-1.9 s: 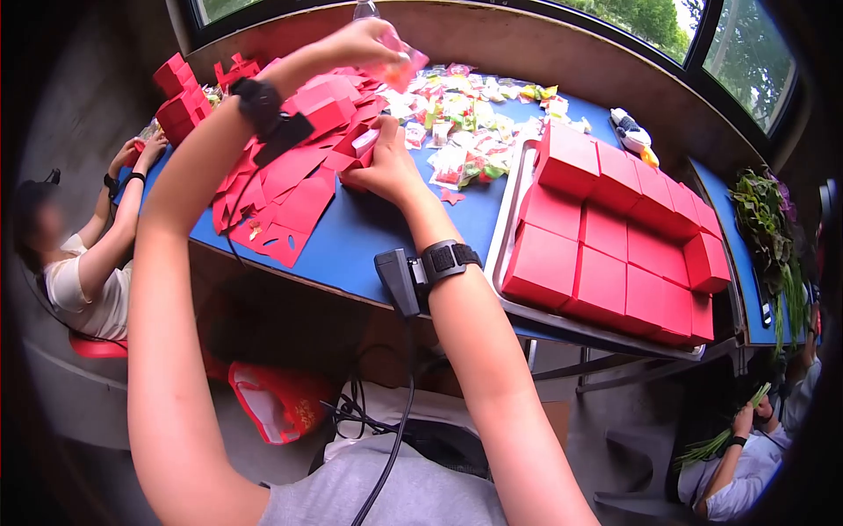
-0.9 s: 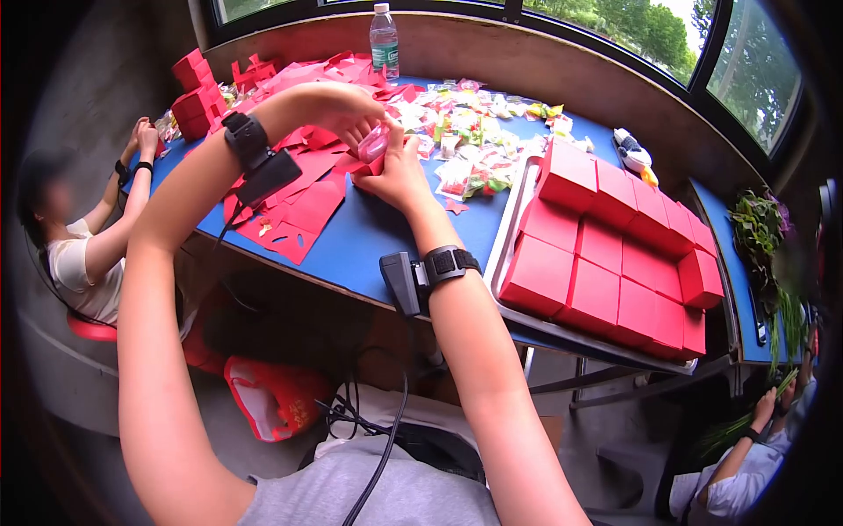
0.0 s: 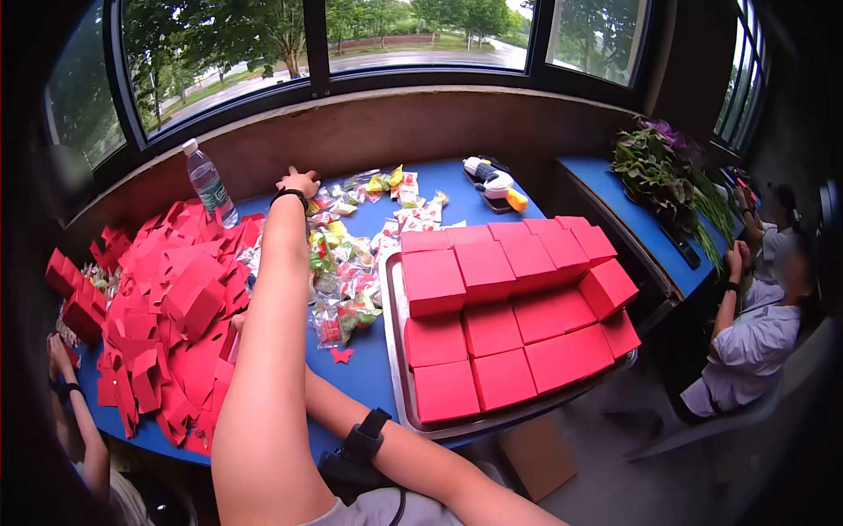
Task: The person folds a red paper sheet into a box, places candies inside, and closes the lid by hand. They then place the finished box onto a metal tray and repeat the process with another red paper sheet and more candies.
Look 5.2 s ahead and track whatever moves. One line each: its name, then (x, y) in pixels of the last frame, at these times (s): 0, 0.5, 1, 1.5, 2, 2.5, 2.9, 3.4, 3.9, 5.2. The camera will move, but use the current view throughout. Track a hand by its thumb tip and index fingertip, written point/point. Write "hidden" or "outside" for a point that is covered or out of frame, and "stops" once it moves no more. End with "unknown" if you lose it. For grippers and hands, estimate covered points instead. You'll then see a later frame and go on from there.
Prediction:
red paper gift box: (232, 347) (243, 349) (238, 350) (240, 349) (238, 354) (243, 354) (242, 340) stops
pink and clear wrapped candies: hidden (290, 197) (278, 235) (219, 251) (222, 349) (242, 343) (235, 328) stops
left hand: (315, 182)/(313, 171) (292, 191)/(294, 182) (277, 243)/(303, 207) (226, 267)/(221, 224) (225, 365)/(233, 335) (235, 334)/(232, 327) (214, 332)/(221, 312) (233, 341)/(233, 331) (234, 335)/(236, 327) (225, 329)/(225, 324)
right hand: (241, 346)/(244, 316) (247, 371)/(236, 319) (247, 373)/(236, 317) (246, 372)/(240, 319) (242, 371)/(241, 318) (244, 372)/(239, 316) (250, 360)/(240, 285) (262, 340)/(243, 297) (249, 341)/(245, 321) (261, 339)/(241, 334)

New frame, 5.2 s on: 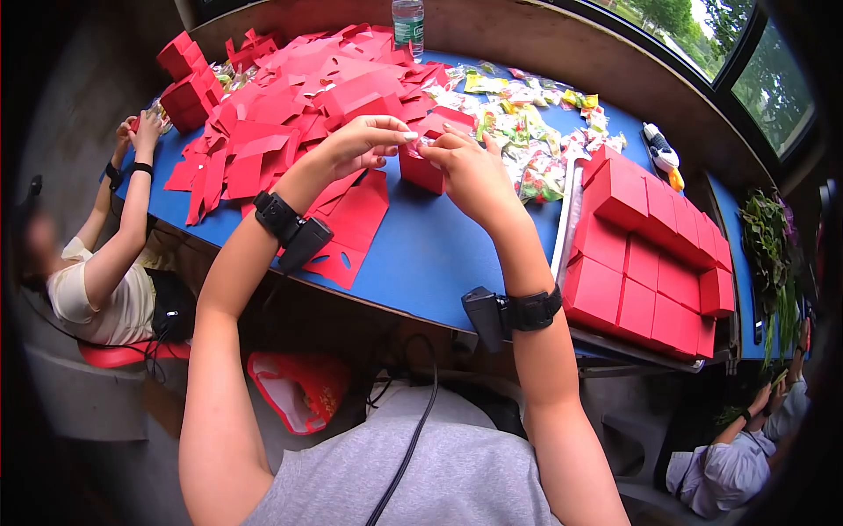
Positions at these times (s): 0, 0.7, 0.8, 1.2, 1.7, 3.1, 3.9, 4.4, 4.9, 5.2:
red paper gift box: (425, 158) (433, 154) (434, 154) (433, 150) (434, 145) (434, 156) (663, 258) (677, 277) (701, 287) (698, 279)
left hand: (409, 136)/(407, 133) (417, 145)/(415, 132) (421, 145)/(418, 132) (425, 145)/(423, 129) (426, 128)/(429, 98) (433, 166)/(455, 142) (690, 247)/(685, 234) (669, 287)/(684, 278) (700, 298)/(709, 275) (503, 97)/(498, 58)
right hand: (448, 162)/(425, 149) (442, 145)/(477, 120) (445, 141)/(480, 119) (454, 140)/(453, 123) (433, 161)/(449, 130) (423, 177)/(445, 139) (420, 183)/(444, 132) (423, 191)/(450, 142) (421, 186)/(447, 140) (445, 149)/(453, 135)

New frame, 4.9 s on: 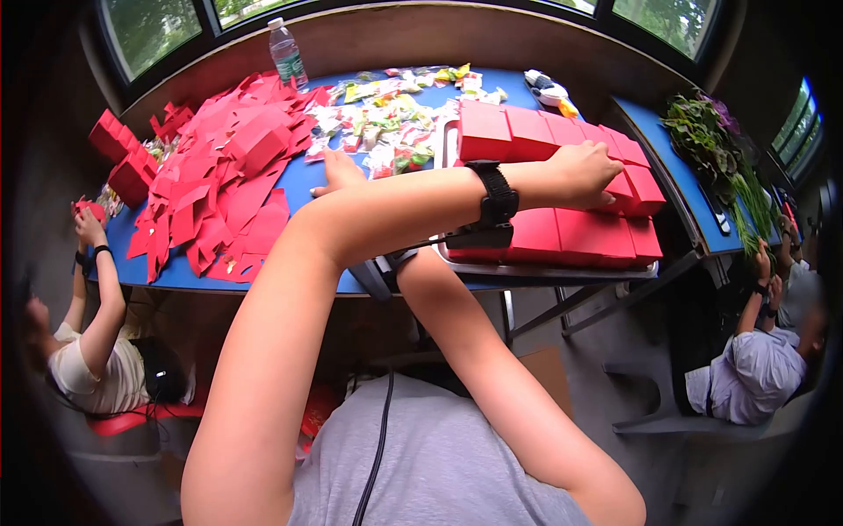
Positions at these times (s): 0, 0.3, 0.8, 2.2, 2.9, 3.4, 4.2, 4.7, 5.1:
red paper box blank: hidden hidden (228, 137) (297, 84) (337, 88) (336, 113) (322, 135) (312, 137) (296, 128)
left hand: (603, 195)/(607, 170) (347, 95)/(338, 66) (240, 126)/(221, 116) (278, 112)/(275, 104) (330, 77)/(322, 58) (329, 97)/(328, 91) (310, 99)/(316, 107) (294, 97)/(300, 111) (260, 95)/(282, 107)
right hand: (315, 191)/(326, 147) (321, 154)/(327, 141) (314, 129)/(314, 124) (316, 55)/(288, 71) (329, 101)/(358, 60) (358, 76)/(349, 79) (339, 94)/(316, 99) (316, 105)/(304, 111) (302, 106)/(286, 114)

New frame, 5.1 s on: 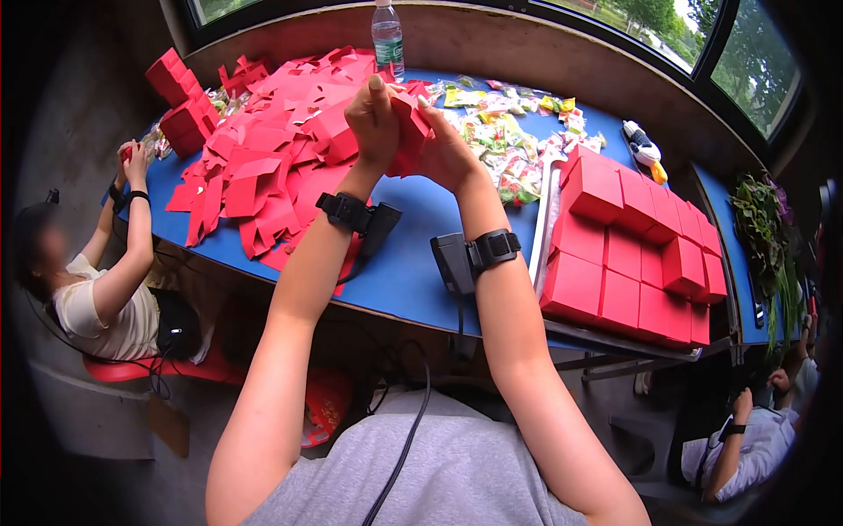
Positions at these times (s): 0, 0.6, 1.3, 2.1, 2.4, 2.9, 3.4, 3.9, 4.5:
red paper box blank: (408, 129) (421, 113) (438, 110) (424, 105) (428, 109) (416, 109) (425, 108) stops
left hand: (376, 80)/(396, 100) (405, 73)/(401, 92) (441, 100)/(424, 92) (394, 78)/(412, 77) (417, 91)/(421, 87) (409, 88)/(410, 85) (415, 108)/(412, 86) (421, 102)/(424, 97) (424, 105)/(417, 86)
right hand: (422, 107)/(395, 108) (423, 106)/(433, 84) (444, 103)/(446, 90) (406, 130)/(439, 82) (409, 129)/(443, 86) (392, 133)/(430, 89) (399, 133)/(440, 89) (407, 134)/(440, 88) (408, 135)/(440, 87)

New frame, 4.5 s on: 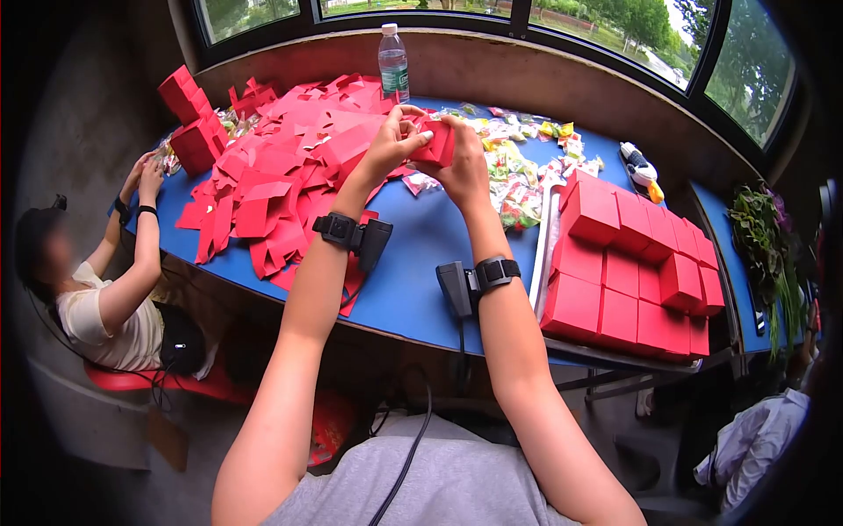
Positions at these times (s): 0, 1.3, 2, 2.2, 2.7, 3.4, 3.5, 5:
red paper box blank: (432, 142) (449, 159) (434, 174) (416, 178) (405, 217) (394, 217) (387, 219) (403, 226)
left hand: (430, 135)/(423, 115) (442, 173)/(458, 145) (437, 211)/(449, 135) (416, 223)/(429, 155) (416, 232)/(401, 194) (396, 239)/(375, 196) (376, 227)/(366, 198) (445, 144)/(444, 134)
right hand: (415, 163)/(446, 118) (465, 135)/(440, 135) (439, 139)/(410, 165) (415, 147)/(394, 173) (414, 119)/(412, 128) (402, 232)/(375, 180) (408, 240)/(376, 183) (392, 233)/(402, 192)

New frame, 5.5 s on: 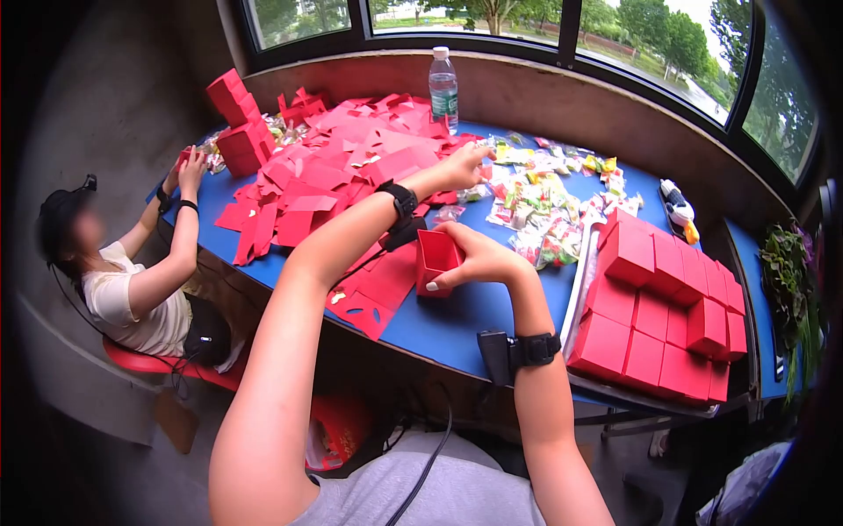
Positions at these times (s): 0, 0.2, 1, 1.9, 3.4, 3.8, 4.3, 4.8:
red paper box blank: (437, 262) (443, 249) (453, 232) (462, 225) hidden (452, 228) (443, 224) (444, 231)
red and white wrapped candy: (485, 171) (465, 159) (462, 210) (461, 228) hidden hidden hidden hidden
red candy in clear wrapper: hidden hidden hidden hidden (541, 249) (575, 214) (569, 228) (569, 241)
left hand: (485, 177)/(493, 159) (463, 164)/(469, 151) (457, 213)/(464, 207) (499, 195)/(520, 177) (526, 265)/(535, 236) (569, 221)/(572, 213) (556, 242)/(567, 230) (556, 242)/(566, 236)
right hand: (434, 288)/(433, 228) (436, 269)/(457, 231) (438, 244)/(471, 210) (450, 242)/(484, 209) (444, 230)/(467, 204) (444, 238)/(472, 214) (445, 234)/(460, 214) (445, 234)/(456, 222)

